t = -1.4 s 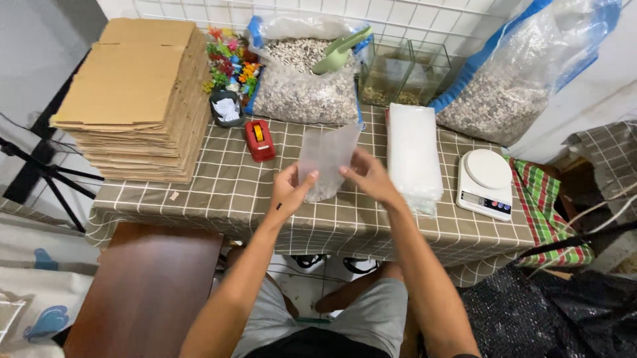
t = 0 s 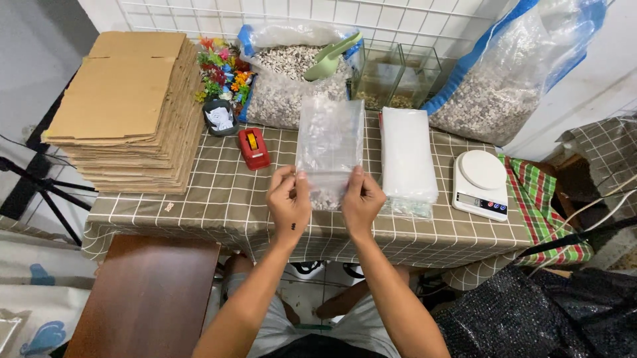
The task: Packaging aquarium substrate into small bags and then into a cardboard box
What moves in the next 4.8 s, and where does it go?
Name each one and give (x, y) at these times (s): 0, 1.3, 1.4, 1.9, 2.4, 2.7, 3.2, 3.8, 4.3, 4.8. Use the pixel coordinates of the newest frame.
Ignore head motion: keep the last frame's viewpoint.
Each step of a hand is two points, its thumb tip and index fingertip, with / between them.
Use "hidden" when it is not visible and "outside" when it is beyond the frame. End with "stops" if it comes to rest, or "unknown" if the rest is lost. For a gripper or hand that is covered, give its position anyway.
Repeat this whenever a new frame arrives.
small clear plastic bag of gravel: (329, 154) (314, 184) (316, 184) (315, 182) (320, 177) (314, 168) (314, 177) (308, 175) (315, 179) (318, 179)
left hand: (299, 173)/(308, 185) (299, 182)/(297, 184) (294, 181)/(293, 184) (294, 179)/(296, 184) (314, 194)/(310, 168) (323, 200)/(316, 173) (306, 197)/(302, 181) (298, 200)/(300, 191) (308, 197)/(297, 200) (309, 202)/(298, 193)
right hand: (359, 167)/(347, 191) (330, 204)/(335, 198) (338, 207)/(341, 203) (334, 189)/(333, 180) (336, 197)/(337, 186) (326, 205)/(320, 178) (340, 176)/(341, 163) (324, 173)/(323, 146) (336, 183)/(338, 184) (337, 183)/(342, 178)

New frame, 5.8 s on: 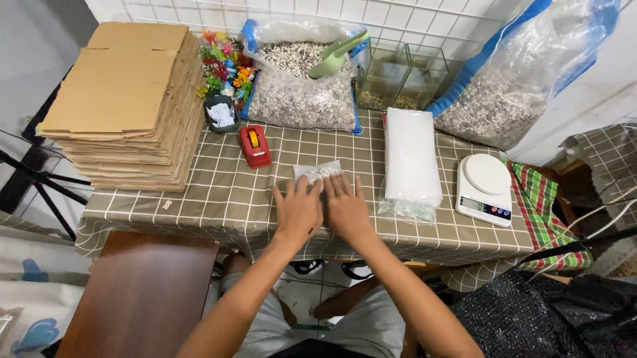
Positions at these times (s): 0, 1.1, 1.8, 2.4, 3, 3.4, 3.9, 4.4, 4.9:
left hand: (315, 198)/(319, 181) (309, 211)/(300, 183) (305, 212)/(302, 182) (307, 212)/(303, 186) (310, 214)/(303, 187) (311, 213)/(301, 189) (311, 212)/(304, 190) stops
right hand: (333, 204)/(325, 179) (307, 203)/(315, 175) (308, 209)/(306, 183) (315, 194)/(308, 179) (305, 195)/(307, 171) (303, 195)/(296, 174) (314, 184)/(321, 162) (312, 192)/(323, 165) (327, 188)/(334, 162)

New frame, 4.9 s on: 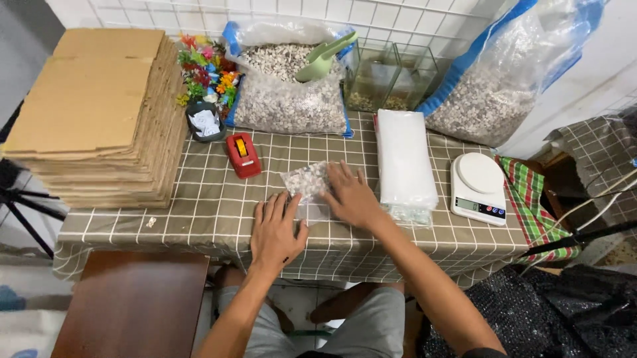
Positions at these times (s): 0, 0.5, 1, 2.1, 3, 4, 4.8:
left hand: (303, 222)/(299, 195) (304, 221)/(293, 194) (301, 223)/(290, 191) (302, 211)/(301, 198) (290, 208)/(295, 195) (337, 214)/(318, 186) (353, 200)/(330, 173)
right hand: (318, 195)/(325, 168) (318, 194)/(322, 171) (305, 205)/(309, 176) (321, 224)/(323, 215) (320, 226)/(325, 207) (328, 233)/(331, 208) (319, 242)/(332, 215)

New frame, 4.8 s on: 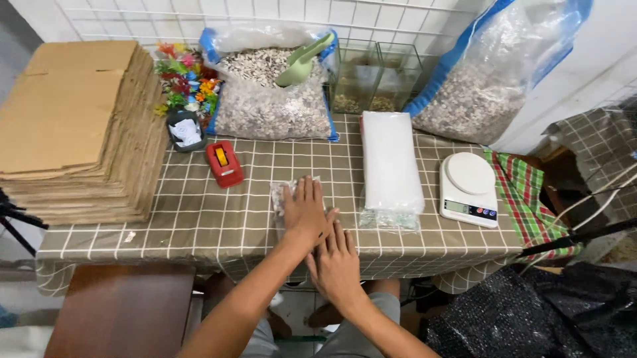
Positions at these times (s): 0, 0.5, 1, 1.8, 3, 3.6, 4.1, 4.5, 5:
small clear plastic bag of gravel: (292, 199) (303, 197) (296, 194) (292, 201) (302, 224) (300, 216) (302, 218) (302, 218) (298, 169)
left hand: (339, 208)/(316, 179) (322, 213)/(300, 183) (328, 205)/(315, 177) (343, 184)/(318, 159) (287, 260)/(291, 255) (281, 228)/(277, 235) (283, 228)/(270, 206) (280, 223)/(276, 208) (279, 180)/(283, 170)
right hand: (305, 253)/(318, 223) (304, 254)/(320, 220) (301, 253)/(319, 225) (303, 254)/(319, 222) (321, 261)/(321, 259) (315, 222)/(320, 220) (320, 219)/(319, 196) (319, 218)/(319, 204) (320, 174)/(314, 166)

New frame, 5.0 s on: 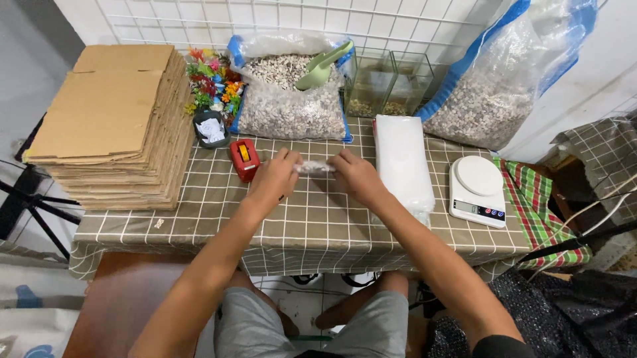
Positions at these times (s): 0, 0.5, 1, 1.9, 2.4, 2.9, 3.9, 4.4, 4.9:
small clear plastic bag of gravel: (314, 167) (313, 171) (312, 179) (333, 184) stops
black plastic bag: hidden hidden hidden hidden hidden hidden hidden (480, 347) (495, 354)
black bubble wrap sheet: (523, 316) (523, 316) (523, 316) (523, 316) (523, 316) (500, 355) outside (580, 332) (580, 332)
left hand: (296, 176)/(300, 166) (311, 180)/(310, 156) (323, 184)/(311, 162) (335, 201)/(334, 168) (482, 316)/(482, 314) (423, 327)/(426, 318) (400, 323)/(394, 318) (461, 339)/(460, 335) outside
right hand: (335, 172)/(330, 164) (319, 182)/(314, 156) (318, 191)/(314, 162) (338, 215)/(348, 182) (479, 353)/(510, 341) outside outside outside outside

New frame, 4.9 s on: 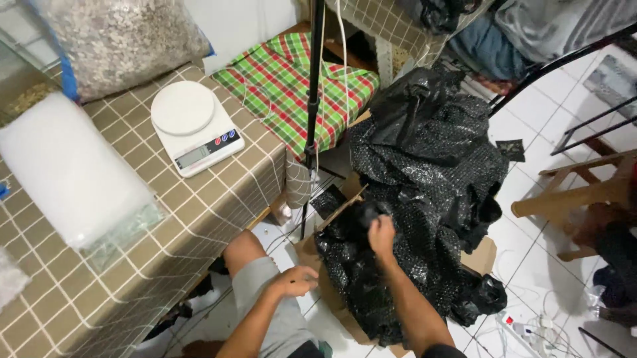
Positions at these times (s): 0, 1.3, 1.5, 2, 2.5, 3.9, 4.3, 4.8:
small clear plastic bag of gravel: (10, 278) (10, 278) (10, 278) (10, 278) outside outside hidden hidden
black plastic bag: (366, 216) outside outside outside (90, 299) outside outside outside
left hand: (316, 282)/(318, 278) outside outside outside (27, 273)/outside outside (41, 290)/(24, 295) outside
right hand: (377, 220)/(376, 217) (85, 331)/(71, 315) outside (47, 336)/(1, 314) (90, 264)/(84, 263) outside outside outside

